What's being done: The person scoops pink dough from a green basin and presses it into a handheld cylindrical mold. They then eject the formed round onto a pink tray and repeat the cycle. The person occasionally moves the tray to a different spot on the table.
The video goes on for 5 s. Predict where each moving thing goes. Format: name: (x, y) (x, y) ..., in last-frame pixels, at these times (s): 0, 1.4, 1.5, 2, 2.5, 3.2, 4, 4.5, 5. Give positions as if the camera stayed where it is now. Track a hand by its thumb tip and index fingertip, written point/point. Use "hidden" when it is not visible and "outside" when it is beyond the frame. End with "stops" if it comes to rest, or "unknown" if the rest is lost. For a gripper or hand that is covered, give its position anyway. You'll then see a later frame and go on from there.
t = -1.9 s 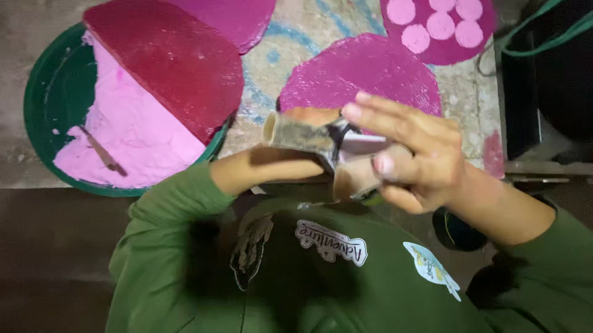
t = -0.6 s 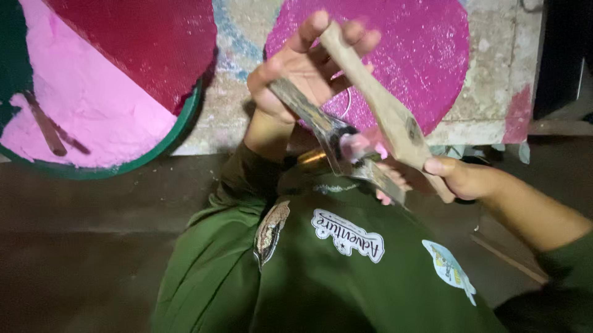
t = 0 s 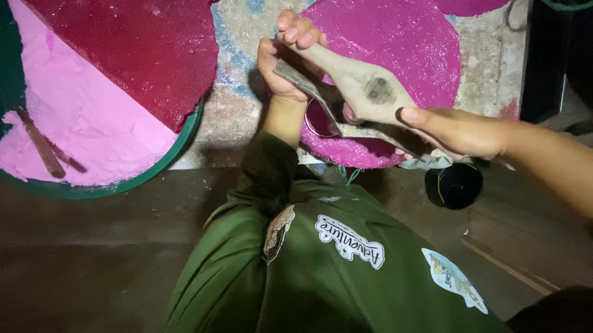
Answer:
wooden dough press with brass cylinder: (363, 104) (355, 93) (351, 86) (342, 87) (460, 119) (470, 123) (456, 131) (369, 104) (343, 97)
white ring mold: (324, 118) (324, 118) (324, 118) (324, 118) (324, 111) (314, 41) (327, 105) (329, 113) (329, 113)
left hand: (270, 45)/(281, 26) (272, 22)/(285, 24) (269, 8)/(283, 16) (262, 8)/(294, 2) (333, 132)/(310, 78) (278, 54)/(251, 20) (322, 131)/(323, 126) (267, 20)/(293, 39) (251, 40)/(266, 57)
right hand: (411, 114)/(412, 145) (380, 109)/(390, 134) (380, 103)/(384, 127) (374, 126)/(359, 109) (460, 178)/(437, 141) (467, 182)/(433, 174) (452, 188)/(427, 162) (399, 113)/(401, 141) (366, 108)/(383, 119)

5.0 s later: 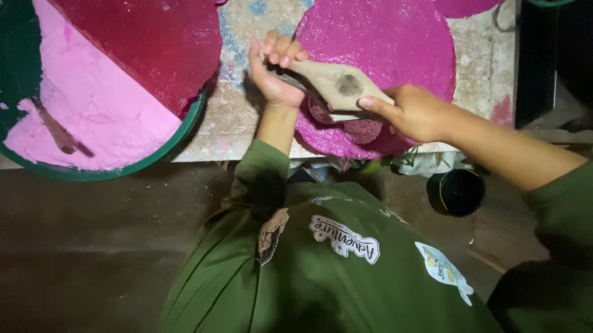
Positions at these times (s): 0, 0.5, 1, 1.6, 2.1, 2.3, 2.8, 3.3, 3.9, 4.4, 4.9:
wooden dough press with brass cylinder: (341, 91) (327, 77) (335, 70) (371, 75) (467, 110) (418, 108) (286, 199) (116, 159) (48, 123) (69, 115) outside
white ring mold: (326, 107) (326, 107) (326, 107) (326, 107) (332, 64) (329, 57) stops
wooden-handled spatula: (54, 127) (54, 127) (54, 127) (54, 127) (54, 127) (54, 127) (54, 127) (54, 127) (111, 66) (123, 90) (153, 94)
left hand: (252, 38)/(267, 54) (235, 18)/(252, 38) (254, 15)/(267, 32) (317, 105)/(310, 47) (332, 96)/(334, 26) (360, 117)/(394, 47) (284, 185)/(292, 180) (108, 182)/(122, 154) (87, 127)/(87, 123) (98, 107)/(109, 103) (22, 105)/outside
right hand: (363, 100)/(380, 114) (344, 91)/(360, 86) (357, 83)/(372, 87) (402, 113)/(388, 103) (462, 154)/(429, 147) (413, 151)/(414, 151) (323, 213)/(326, 183) (237, 69)/(214, 59) (132, 80)/(122, 61) (141, 97)/(128, 87) (170, 91)/(162, 84)

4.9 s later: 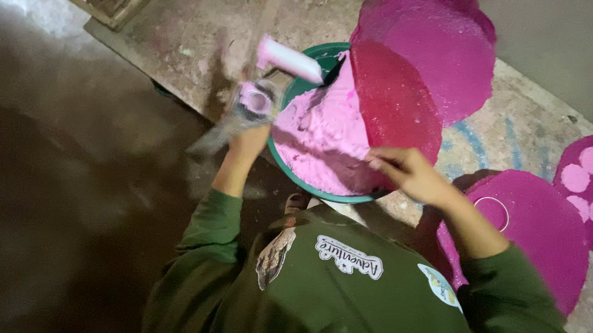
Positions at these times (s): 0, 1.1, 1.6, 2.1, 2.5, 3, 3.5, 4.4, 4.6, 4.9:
wooden dough press with brass cylinder: (258, 94) (300, 91) (322, 105) (305, 114) (291, 97) (263, 68) (406, 219) outside outside (504, 299)
round pink tray: (519, 242) (519, 242) (519, 242) (519, 242) (519, 242) (519, 242) (519, 242) (476, 237) stops
wooden-handled spatula: (363, 159) (364, 137) (384, 128) (382, 132) (374, 124) (343, 119) (341, 125) stops
left hand: (274, 107)/(262, 89) (323, 109)/(305, 76) (318, 114)/(307, 72) (312, 133)/(312, 96) (311, 106)/(312, 81) (281, 94)/(285, 96) (393, 219)/(389, 201) (433, 184)/(430, 173) (416, 196)/(424, 186) (408, 237)/(399, 214)
right hand: (369, 162)/(361, 152) (364, 149)/(359, 130) (386, 133)/(386, 129) (398, 148)/(385, 133) (383, 141)/(386, 132) (349, 127)/(350, 102) (465, 262)/(484, 255) outside/(489, 332) outside outside/(477, 314)

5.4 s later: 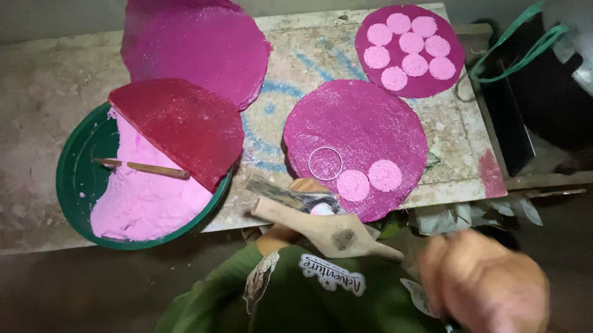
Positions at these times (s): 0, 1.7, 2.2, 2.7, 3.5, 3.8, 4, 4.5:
wooden dough press with brass cylinder: (324, 220) (309, 230) (324, 169) (428, 172) (363, 176) (343, 153) (331, 154) (343, 145)
left hand: (358, 238)/(376, 231) (359, 265)/(386, 268) (313, 172)/(307, 156) (327, 190)/(325, 173) (299, 136)/(307, 118) (277, 113)/(284, 111) (272, 117)/(276, 117) (287, 105)/(291, 107)
right hand: (421, 302)/(439, 216) outside/(502, 261) (346, 229)/(332, 194) (410, 239)/(414, 192) (402, 182)/(382, 202) (371, 159)/(379, 190) (356, 163)/(362, 176) (362, 160)/(373, 164)

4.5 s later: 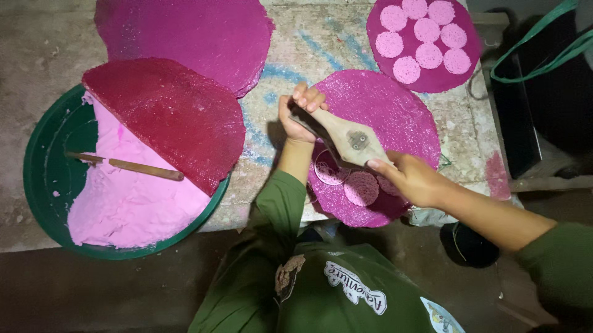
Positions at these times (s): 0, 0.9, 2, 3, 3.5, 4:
wooden dough press with brass cylinder: (350, 143) (346, 144) (488, 188) (467, 187) (462, 190) (419, 173)
white ring mold: (332, 167) (332, 167) (332, 167) (332, 167) (327, 150) (331, 162)
left hand: (291, 95)/(295, 98) (286, 96)/(292, 101) (310, 121)/(285, 87) (313, 185)/(311, 178) (325, 183)/(323, 165) (345, 171)/(332, 131)
right hand: (371, 161)/(380, 163) (363, 160)/(379, 178) (492, 237)/(453, 208) (475, 234)/(446, 203) (471, 237)/(441, 207) (434, 211)/(404, 205)

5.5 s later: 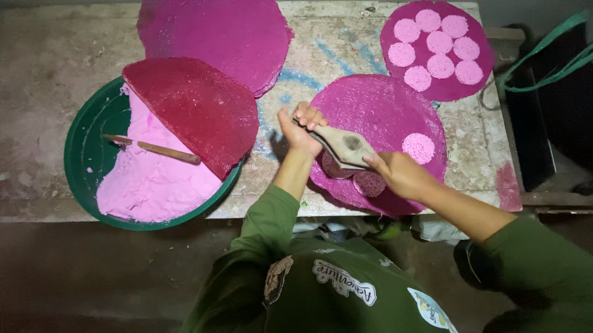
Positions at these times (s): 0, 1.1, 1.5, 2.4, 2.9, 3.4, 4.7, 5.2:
wooden dough press with brass cylinder: (345, 148) (371, 122) (430, 139) (303, 240) (174, 192) (102, 173) (161, 141) (162, 146)
white ring mold: (338, 162) (338, 162) (339, 162) (331, 121) (331, 121) (331, 121) (331, 121) hidden
wooden-handled spatula: (153, 148) (153, 148) (153, 148) (153, 148) (153, 148) (186, 131) (172, 123) (152, 134)
left hand: (285, 101)/(298, 117) (317, 140)/(313, 125) (339, 185)/(335, 131) (308, 244)/(321, 227) (150, 210)/(166, 200) (125, 172)/(122, 172) (170, 150)/(144, 121) (167, 153)/(157, 126)
right hand: (365, 156)/(376, 173) (388, 142)/(385, 153) (444, 175)/(417, 181) (346, 249)/(350, 203) (270, 156)/(258, 139) (204, 141)/(209, 129) (192, 131)/(184, 127) (184, 129)/(165, 119)

